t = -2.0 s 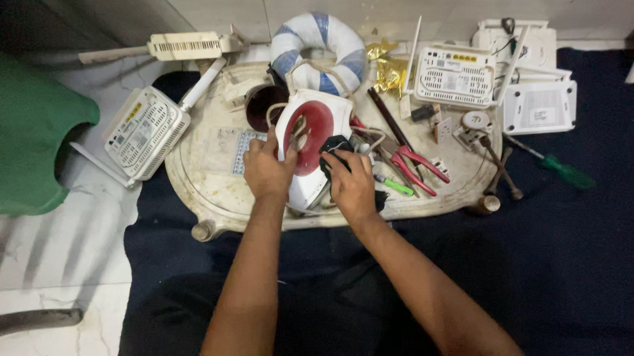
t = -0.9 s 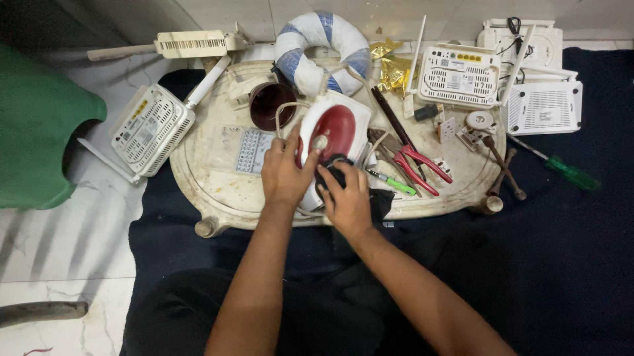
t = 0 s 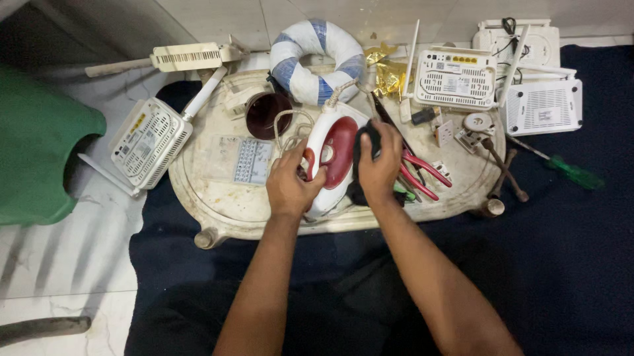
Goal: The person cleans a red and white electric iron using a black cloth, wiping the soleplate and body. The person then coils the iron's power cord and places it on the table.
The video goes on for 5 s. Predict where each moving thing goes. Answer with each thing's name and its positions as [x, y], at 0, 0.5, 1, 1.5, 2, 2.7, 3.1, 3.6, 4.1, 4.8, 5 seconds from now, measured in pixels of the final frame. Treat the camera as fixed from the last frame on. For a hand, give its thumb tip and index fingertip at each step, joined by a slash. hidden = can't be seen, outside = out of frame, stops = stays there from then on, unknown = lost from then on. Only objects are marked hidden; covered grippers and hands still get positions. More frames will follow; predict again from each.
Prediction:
red and white electric iron: [332, 156] [331, 158] [327, 161] [326, 160] [331, 153] [341, 150] [349, 158] [347, 171] [352, 174] [344, 180] [345, 181]
black cloth: [365, 158] [362, 168] [363, 136] [363, 141] [356, 179] [355, 228] [353, 236] [375, 158] [418, 149] [374, 169] [390, 149]
left hand: [324, 170]/[305, 138] [321, 169]/[306, 139] [323, 169]/[305, 139] [323, 170]/[305, 139] [320, 163]/[306, 140] [337, 184]/[293, 161] [347, 201]/[293, 159] [351, 209]/[309, 168] [344, 202]/[315, 167] [339, 205]/[319, 166] [346, 200]/[319, 169]
right hand: [364, 135]/[375, 120] [365, 128]/[365, 111] [341, 117]/[347, 111] [342, 116]/[346, 111] [351, 148]/[357, 146] [353, 174]/[352, 163] [355, 186]/[353, 188] [343, 168]/[349, 145] [378, 155]/[376, 137] [330, 188]/[329, 181] [345, 158]/[346, 152]

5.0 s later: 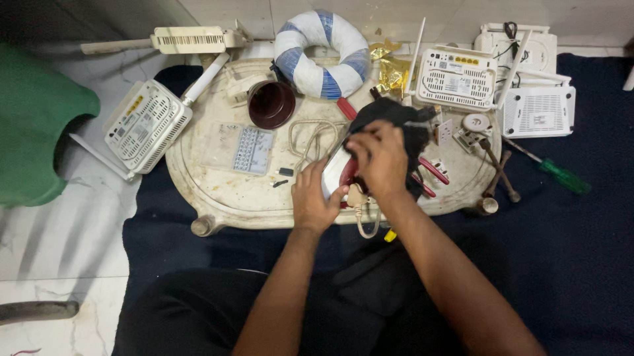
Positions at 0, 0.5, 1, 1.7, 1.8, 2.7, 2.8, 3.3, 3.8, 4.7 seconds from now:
red and white electric iron: [348, 168] [350, 168] [349, 166] [361, 154] [365, 148] [369, 146] [368, 145] [367, 145] [365, 145] [350, 155]
black cloth: [396, 136] [397, 139] [391, 140] [387, 162] [387, 173] [389, 175] [385, 173] [388, 175] [388, 170] [379, 180]
left hand: [348, 187]/[323, 155] [348, 187]/[324, 157] [347, 187]/[323, 156] [340, 203]/[324, 155] [335, 201]/[326, 153] [332, 199]/[327, 151] [328, 194]/[327, 149] [327, 195]/[327, 151] [340, 195]/[325, 150] [356, 175]/[324, 133]
right hand: [351, 145]/[352, 139] [353, 140]/[362, 135] [348, 142]/[360, 139] [338, 158]/[352, 148] [329, 183]/[338, 175] [328, 178]/[340, 174] [327, 195]/[335, 187] [327, 192]/[338, 183] [346, 158]/[356, 154] [376, 139]/[386, 128]

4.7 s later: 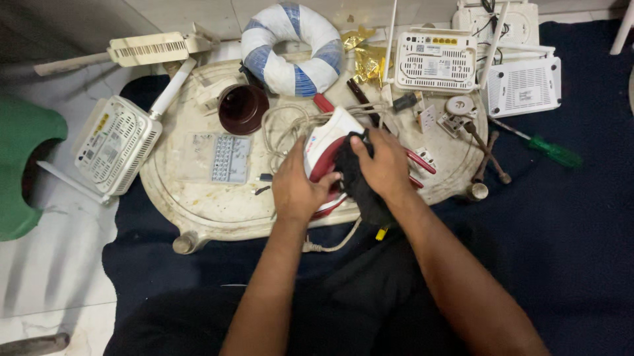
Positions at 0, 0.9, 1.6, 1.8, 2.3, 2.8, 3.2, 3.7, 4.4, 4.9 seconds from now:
black cloth: [363, 181] [349, 175] [342, 192] [344, 185] [347, 185] [344, 181] [342, 181] [345, 194] [352, 193] [350, 192]
left hand: [338, 178]/[301, 138] [332, 166]/[300, 134] [331, 169]/[301, 133] [333, 169]/[302, 135] [331, 172]/[303, 136] [331, 173]/[303, 135] [329, 173]/[304, 135] [330, 180]/[303, 138] stops
right hand: [356, 139]/[366, 126] [345, 137]/[344, 123] [339, 166]/[331, 140] [347, 157]/[352, 126] [346, 162]/[345, 123] [341, 160]/[335, 120] [338, 162]/[331, 121] [341, 175]/[337, 131] [351, 174]/[364, 131] [338, 172]/[346, 124]

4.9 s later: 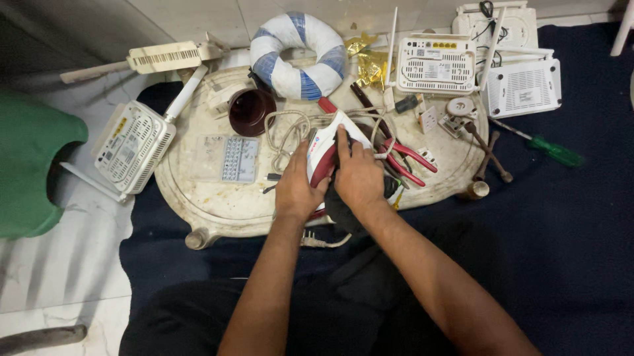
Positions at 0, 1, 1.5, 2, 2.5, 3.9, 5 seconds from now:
black cloth: [350, 191] [350, 182] [346, 189] [346, 178] [346, 169] [343, 193] [338, 201]
right hand: [338, 173]/[344, 126] [349, 161]/[359, 133] [335, 171]/[343, 137] [342, 158]/[338, 123] [340, 146]/[331, 112] [337, 175]/[329, 133] [336, 175]/[316, 141]

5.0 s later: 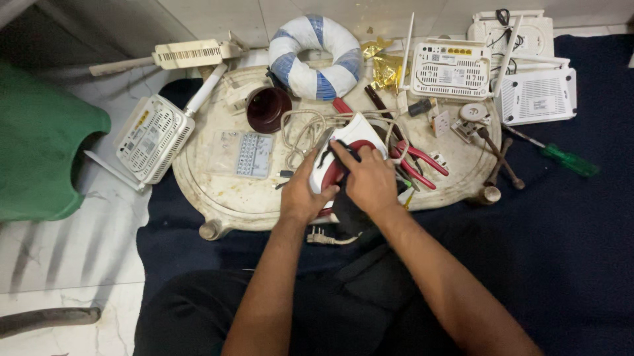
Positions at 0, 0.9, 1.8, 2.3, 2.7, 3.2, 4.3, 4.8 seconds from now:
red and white electric iron: [339, 163] [333, 160] [323, 165] [319, 168] [318, 165] [327, 165] stops
black cloth: [355, 198] [354, 188] [409, 136] stops
iron's beige power cord with plug: [305, 133] [305, 133] [305, 133] [351, 233] [343, 204] [304, 157] [302, 175] [283, 182]
left hand: [338, 190]/[313, 145] [335, 185]/[311, 148] [317, 170]/[304, 169] [312, 172]/[286, 174] [297, 167]/[275, 165] [269, 151]/[291, 175] [318, 174]/[301, 157] [275, 170]/[250, 145]
right hand: [349, 176]/[332, 142] [366, 168]/[358, 140] [401, 165]/[445, 136] [356, 245]/[348, 227] [345, 213]/[348, 203] [368, 153]/[361, 150] [328, 189]/[327, 177] [358, 150]/[362, 158]

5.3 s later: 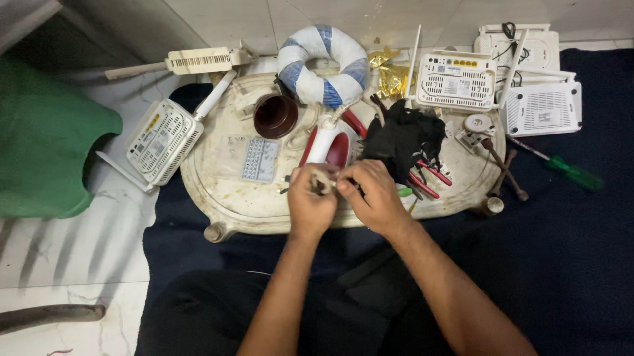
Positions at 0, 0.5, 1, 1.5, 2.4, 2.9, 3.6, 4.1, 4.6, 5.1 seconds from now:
iron's beige power cord with plug: [323, 181] [310, 179] [321, 180] [316, 174] [332, 184] [344, 193] [333, 182] [326, 187] [320, 186] [332, 194]
left hand: [333, 182]/[325, 172] [311, 174]/[306, 172] [317, 171]/[315, 172] [329, 172]/[314, 163] [336, 174]/[325, 163] [359, 188]/[356, 188] [330, 175]/[329, 168] [319, 181]/[330, 164] [311, 171]/[312, 168] [316, 172]/[316, 167]
right hand: [338, 183]/[342, 177] [390, 161]/[393, 150] [360, 160]/[362, 153] [338, 190]/[332, 176] [360, 171]/[353, 159] [349, 175]/[349, 150] [373, 159]/[373, 152] [341, 189]/[332, 173] [352, 207]/[343, 179] [381, 198]/[376, 191]

